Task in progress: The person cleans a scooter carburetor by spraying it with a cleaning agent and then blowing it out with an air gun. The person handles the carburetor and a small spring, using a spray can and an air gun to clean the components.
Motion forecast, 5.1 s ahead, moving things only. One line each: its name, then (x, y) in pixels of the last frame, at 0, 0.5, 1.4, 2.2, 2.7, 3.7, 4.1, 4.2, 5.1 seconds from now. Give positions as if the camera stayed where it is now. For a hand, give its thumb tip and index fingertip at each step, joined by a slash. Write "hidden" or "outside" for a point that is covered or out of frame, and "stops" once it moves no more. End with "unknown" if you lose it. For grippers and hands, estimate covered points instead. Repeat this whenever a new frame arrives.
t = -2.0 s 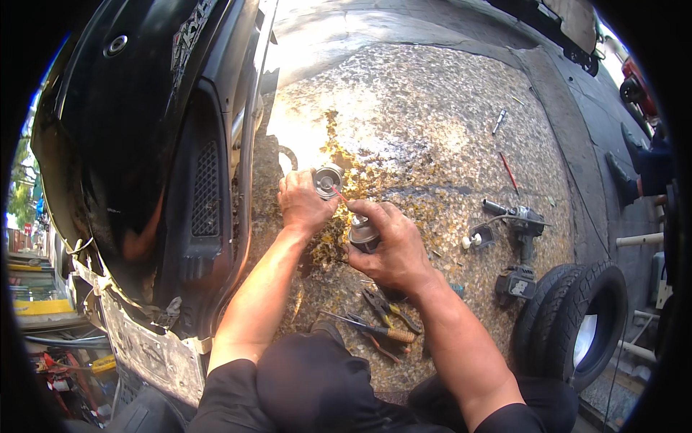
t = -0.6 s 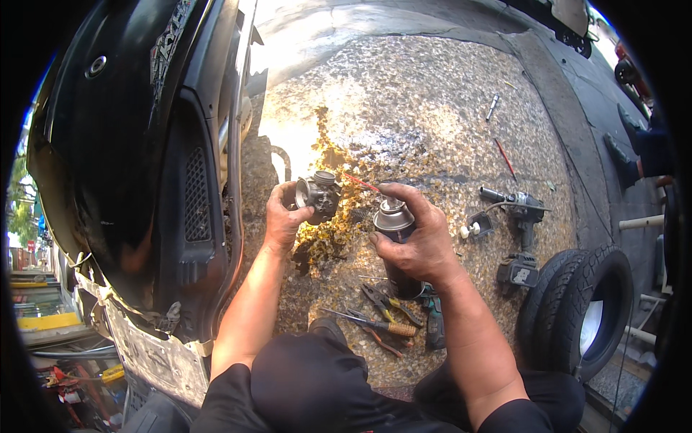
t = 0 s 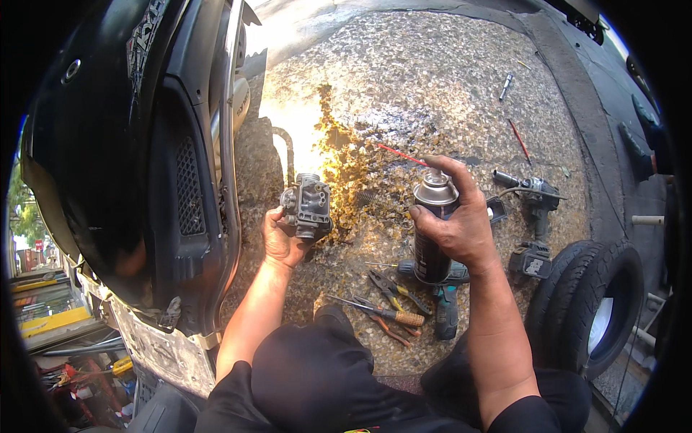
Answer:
silver metal carburetor: (308, 206) (317, 234) (324, 255) (341, 266) (339, 272) (350, 276) stops
cleaner spray can with red straw: (434, 225) (432, 220) (489, 156) (517, 257) (507, 248) (516, 243) (402, 216) (385, 220) (373, 222)
small brass jet: hidden hidden hidden hidden hidden (394, 201) (317, 142) (308, 147) (320, 150)
left hand: (277, 206)/(303, 192) (296, 241)/(305, 229) (311, 259)/(302, 249) (325, 262)/(323, 256) (326, 274)/(321, 259) (403, 209)/(398, 207) (311, 137)/(306, 142) (306, 141)/(301, 145) (311, 145)/(313, 148)
right hand: (413, 211)/(426, 160) (416, 203)/(427, 159) (468, 133)/(476, 95) (504, 246)/(504, 203) (494, 241)/(494, 198) (498, 245)/(500, 197) (378, 211)/(382, 155) (363, 212)/(367, 162) (352, 210)/(356, 163)

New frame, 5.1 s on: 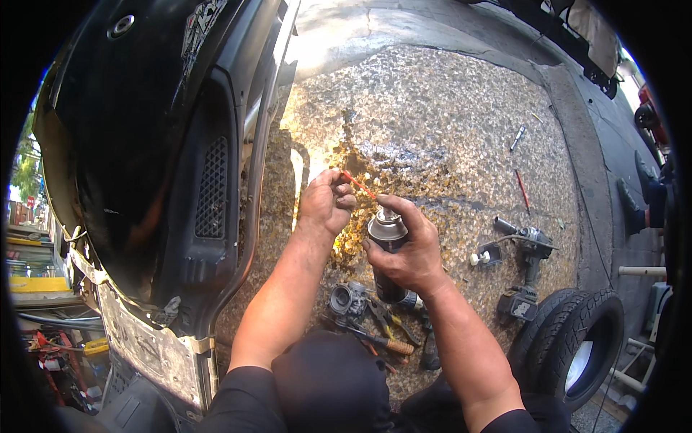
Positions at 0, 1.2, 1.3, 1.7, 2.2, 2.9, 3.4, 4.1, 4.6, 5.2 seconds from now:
cleaner spray can with red straw: (389, 254) (386, 261) (393, 259) (391, 260) (392, 258) (468, 228) (530, 299) (528, 310) (489, 346) (495, 349)
small brass jet: (342, 175) (342, 180) (336, 180) (331, 188) (335, 191) (346, 197) hidden hidden hidden hidden
left hand: (334, 169)/(335, 172) (340, 179)/(339, 178) (339, 183)/(338, 181) (332, 192)/(331, 185) (337, 190)/(338, 184) (348, 202)/(349, 194) (359, 240)/(361, 230) (422, 274)/(418, 268) (434, 286)/(430, 282) (449, 276)/(447, 273)
right hand: (370, 240)/(382, 197) (368, 250)/(378, 209) (372, 245)/(383, 204) (368, 248)/(375, 206) (371, 242)/(380, 202) (446, 221)/(448, 173) (529, 290)/(543, 252) (531, 300)/(551, 269) (492, 345)/(518, 319) (507, 353)/(538, 322)

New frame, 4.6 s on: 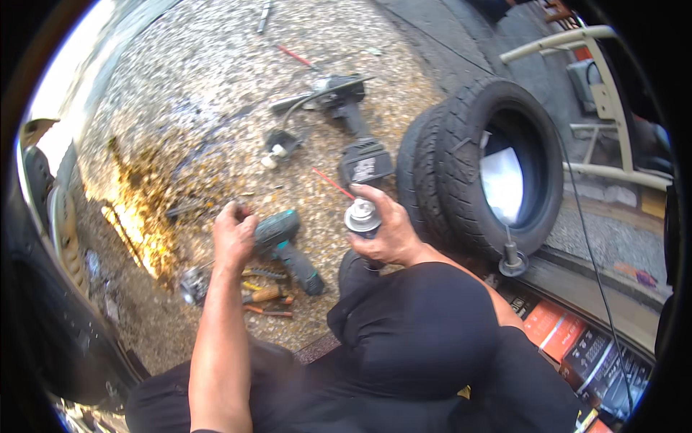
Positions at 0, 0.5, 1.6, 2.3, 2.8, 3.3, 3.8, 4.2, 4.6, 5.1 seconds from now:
cleaner spray can with red straw: (365, 229) (364, 233) (363, 226) (363, 226) (363, 226) (363, 224) (354, 222) (343, 208) (329, 196) (205, 180)
small brass jet tube: hidden hidden hidden hidden hidden hidden hidden hidden (240, 194) (153, 157)
left hand: (253, 218)/(249, 217) (255, 200)/(251, 199) (128, 174)/(135, 159) (88, 344)/(86, 334) (122, 243)/(124, 233) (240, 199)/(240, 193) (236, 211)/(239, 208) (242, 212)/(240, 210) (242, 202)/(239, 197) (158, 159)/(155, 151)
right hand: (351, 234)/(354, 189) (362, 238)/(372, 179) unknown

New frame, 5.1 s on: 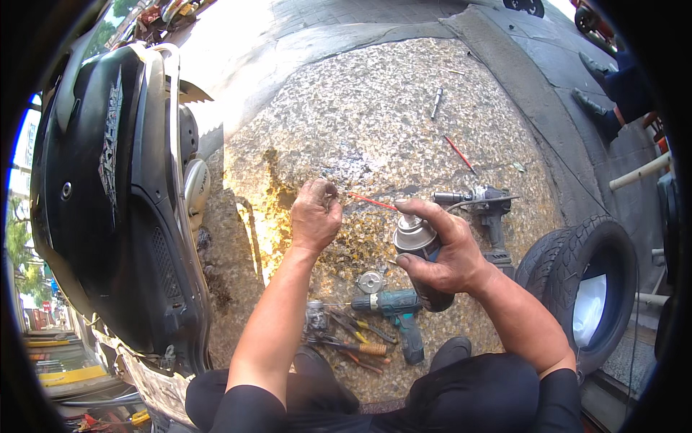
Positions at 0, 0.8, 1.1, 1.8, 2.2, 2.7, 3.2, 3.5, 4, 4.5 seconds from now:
cleaner spray can with red straw: (424, 260) (403, 254) (403, 255) (399, 259) (394, 259) (394, 259) (397, 259) (407, 269) (430, 279) (462, 308)
small brass jet tube: (330, 196) (325, 192) (325, 192) (332, 195) (315, 192) (329, 194) (335, 195) hidden hidden hidden
left hand: (333, 200)/(333, 192) (329, 192)/(329, 186) (329, 192)/(330, 185) (334, 197)/(334, 188) (324, 191)/(317, 184) (331, 194)/(324, 190) (332, 192)/(328, 190) (297, 214)/(296, 207) (164, 305)/(166, 296) (211, 282)/(211, 271)
right hand: (402, 261)/(402, 205) (383, 251)/(376, 199) (382, 251)/(376, 200) (388, 248)/(380, 203) (383, 255)/(377, 211) (378, 256)/(372, 213) (384, 255)/(379, 212) (400, 261)/(395, 214) (423, 277)/(424, 226) (454, 317)/(464, 274)

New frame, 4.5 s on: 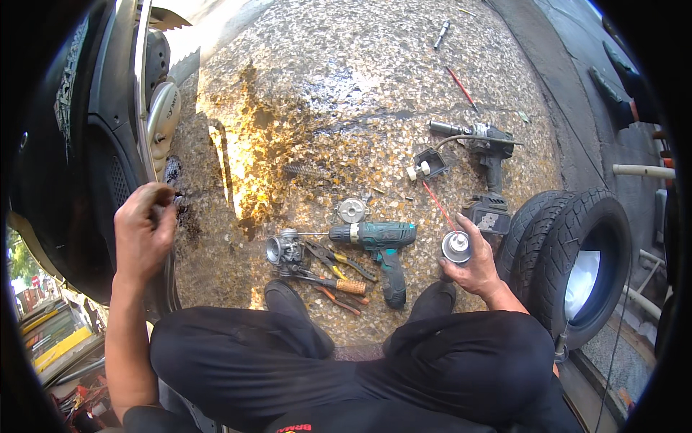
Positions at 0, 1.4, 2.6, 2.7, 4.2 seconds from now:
cleaner spray can with red straw: (455, 251) (434, 208) (443, 259) (442, 260) (435, 265)
thin brass pilot jet: (377, 191) (357, 129) (326, 153) (324, 157) (310, 243)
left hand: (170, 211)/(170, 199) (354, 129)/(345, 122) (322, 157)/(330, 153) (319, 164)/(327, 161) (286, 251)/(270, 229)
right hand: (443, 260)/(458, 213) (409, 213)/(416, 165) (439, 273)/(455, 222) (439, 277)/(454, 226) (313, 242)/(314, 238)

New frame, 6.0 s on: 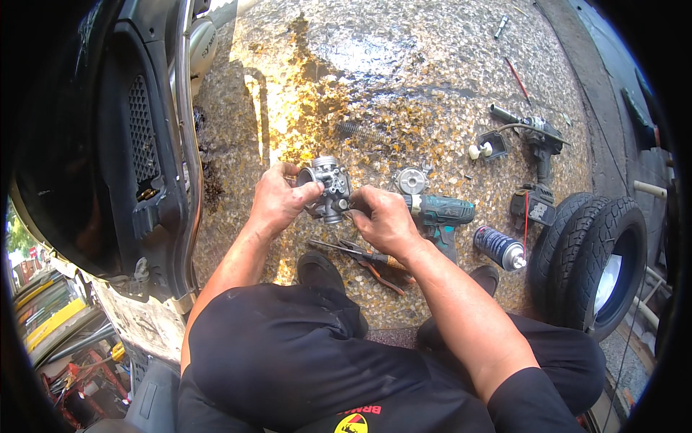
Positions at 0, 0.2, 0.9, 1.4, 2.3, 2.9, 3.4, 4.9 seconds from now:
silver metal carburetor: (327, 189) (327, 189) (326, 194) (326, 196) (325, 208) (324, 216) (286, 211) hidden
left hand: (317, 188)/(294, 173) (317, 187)/(294, 171) (320, 192)/(297, 176) (319, 194)/(296, 177) (322, 207)/(298, 190) (323, 229)/(302, 189) (257, 240)/(230, 213) outside
right hand: (356, 211)/(355, 203) (357, 209)/(357, 204) (353, 214)/(362, 213) (351, 216)/(360, 216) (349, 228)/(358, 229) (363, 157)/(373, 162) (496, 175)/(512, 197) outside

